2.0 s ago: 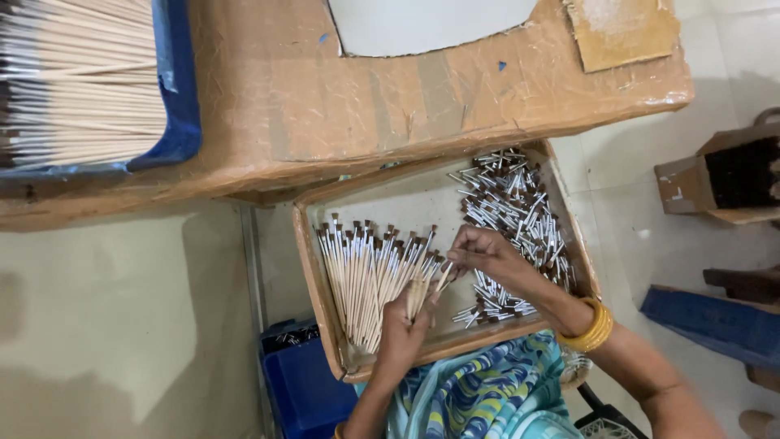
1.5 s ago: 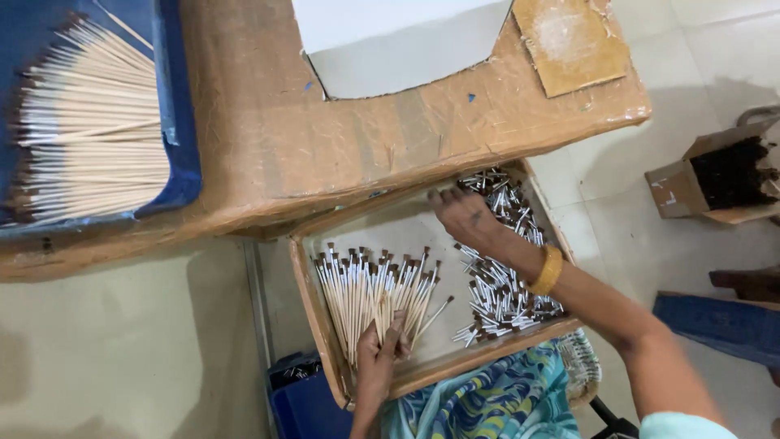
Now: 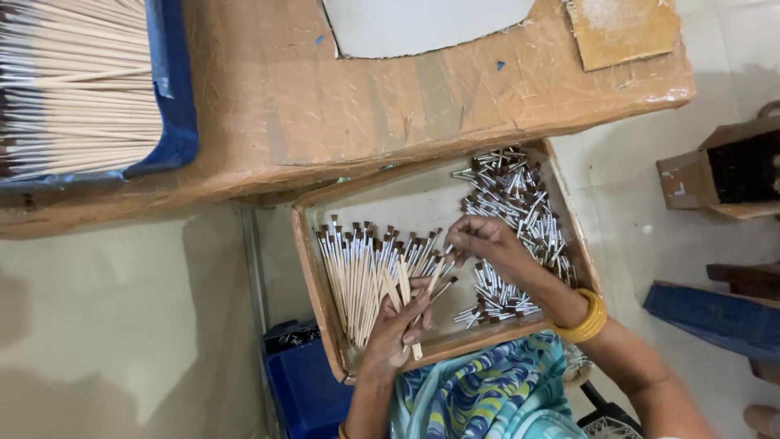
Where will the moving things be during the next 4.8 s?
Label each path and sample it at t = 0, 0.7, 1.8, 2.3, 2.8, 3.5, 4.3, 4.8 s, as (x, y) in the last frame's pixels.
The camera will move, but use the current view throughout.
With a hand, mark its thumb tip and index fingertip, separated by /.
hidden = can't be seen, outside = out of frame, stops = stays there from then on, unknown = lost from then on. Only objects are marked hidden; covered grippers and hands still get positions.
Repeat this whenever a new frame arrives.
bunch of wooden brush handles: (402, 299) (415, 302) (407, 300) (423, 296) (397, 295) (421, 298) (422, 295) (423, 288)
left hand: (423, 299)/(429, 283) (413, 311)/(409, 284) (428, 301)/(436, 291) (430, 305)/(430, 284) (411, 301)/(416, 288) (444, 300)/(447, 287) (435, 304)/(431, 281) (441, 297)/(446, 285)
right hand: (456, 238)/(449, 240) (450, 218)/(453, 199) (461, 246)/(460, 251) (458, 252)/(454, 259) (483, 200)/(477, 187) (466, 251)/(464, 258) (498, 190)/(498, 180) (471, 242)/(468, 248)

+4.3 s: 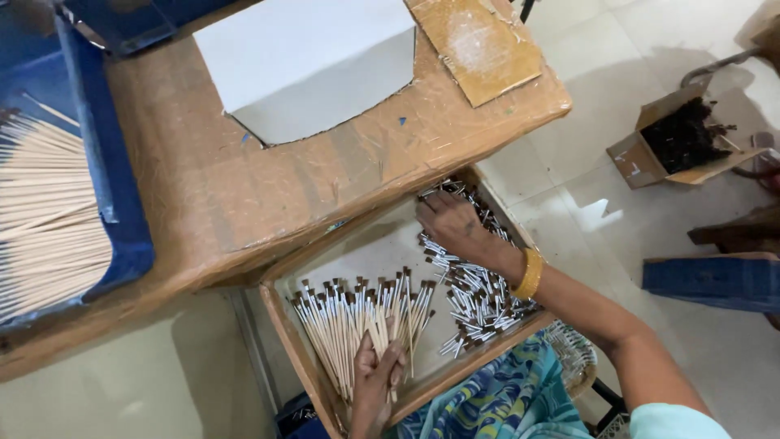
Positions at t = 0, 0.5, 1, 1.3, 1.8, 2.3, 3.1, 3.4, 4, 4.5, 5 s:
bunch of wooden brush handles: (384, 338) (378, 332) (381, 328) (360, 331) (372, 329) (373, 344) (373, 342) (376, 339) (377, 347) (371, 342) (370, 338)
metal brush ferrule with bristles: hidden hidden hidden hidden (402, 249) (405, 299) hidden hidden hidden hidden hidden
left hand: (397, 343)/(391, 321) (395, 336)/(398, 323) (386, 346)/(379, 318) (369, 345)/(361, 332) (380, 331)/(387, 314) (396, 339)/(397, 329) (382, 348)/(382, 329) (383, 343)/(391, 324) (378, 363)/(374, 338) (374, 353)/(376, 334) (384, 344)/(389, 331)
right hand: (426, 221)/(423, 212) (409, 276)/(411, 282) (407, 230)/(407, 217) (410, 228)/(407, 217) (407, 251)/(406, 246) (404, 295)/(406, 299) (424, 241)/(406, 228) (402, 274)/(400, 276) (395, 294)/(406, 304) (397, 238)/(400, 232) (393, 297)/(396, 299)

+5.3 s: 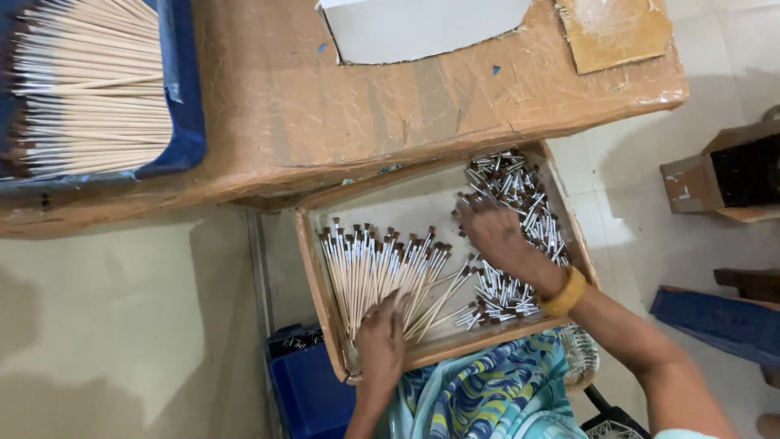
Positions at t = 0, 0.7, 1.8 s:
wooden brush handle: (424, 287) (438, 294) hidden
left hand: (400, 308)/(403, 289) (430, 298)/(445, 292) (411, 279)/(412, 261)
right hand: (456, 230)/(457, 225) (467, 239)/(466, 246) (491, 212)/(498, 226)

